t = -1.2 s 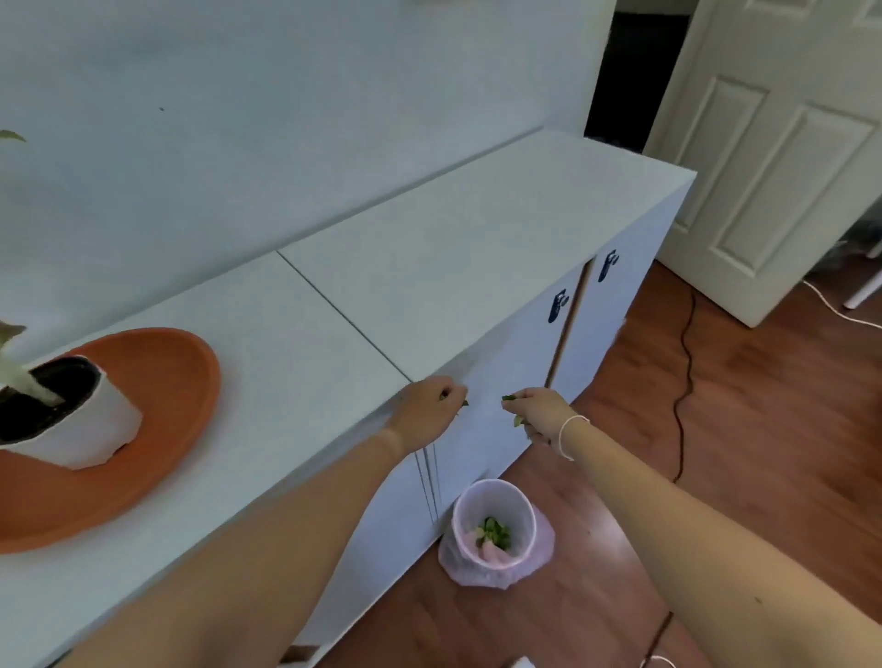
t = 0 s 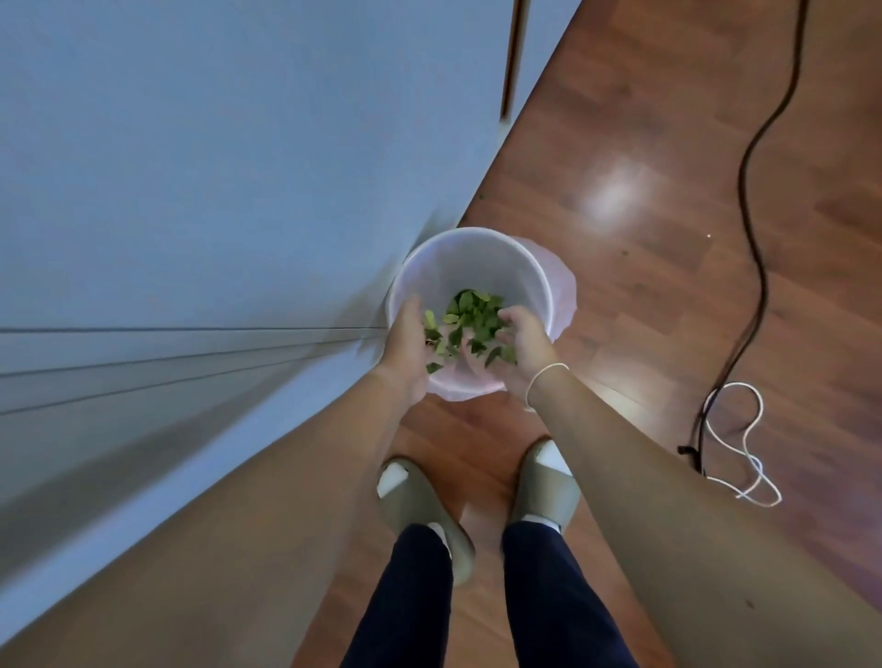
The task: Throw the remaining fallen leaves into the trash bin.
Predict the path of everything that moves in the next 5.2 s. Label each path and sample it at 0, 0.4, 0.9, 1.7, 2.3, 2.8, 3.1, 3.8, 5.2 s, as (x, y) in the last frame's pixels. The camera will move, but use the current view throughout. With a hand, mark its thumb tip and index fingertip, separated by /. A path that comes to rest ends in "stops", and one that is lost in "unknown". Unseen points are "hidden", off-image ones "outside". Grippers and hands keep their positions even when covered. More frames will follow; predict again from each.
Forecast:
single small green leaf: hidden hidden hidden hidden hidden hidden (587, 434) hidden (573, 364)
left hand: (425, 298)/(460, 302) (427, 311)/(434, 303) (425, 325)/(436, 329) (422, 339)/(443, 319) (442, 340)/(459, 331) (519, 357)/(525, 337) (544, 342)/(547, 313) (548, 340)/(551, 304) (501, 349)/(507, 317)
right hand: (491, 315)/(483, 316) (518, 319)/(492, 340) (501, 327)/(494, 332) (506, 335)/(491, 322) (525, 352)/(498, 342) (597, 405)/(580, 395) (609, 427)/(594, 416) (577, 431)/(586, 423) (556, 367)/(551, 356)

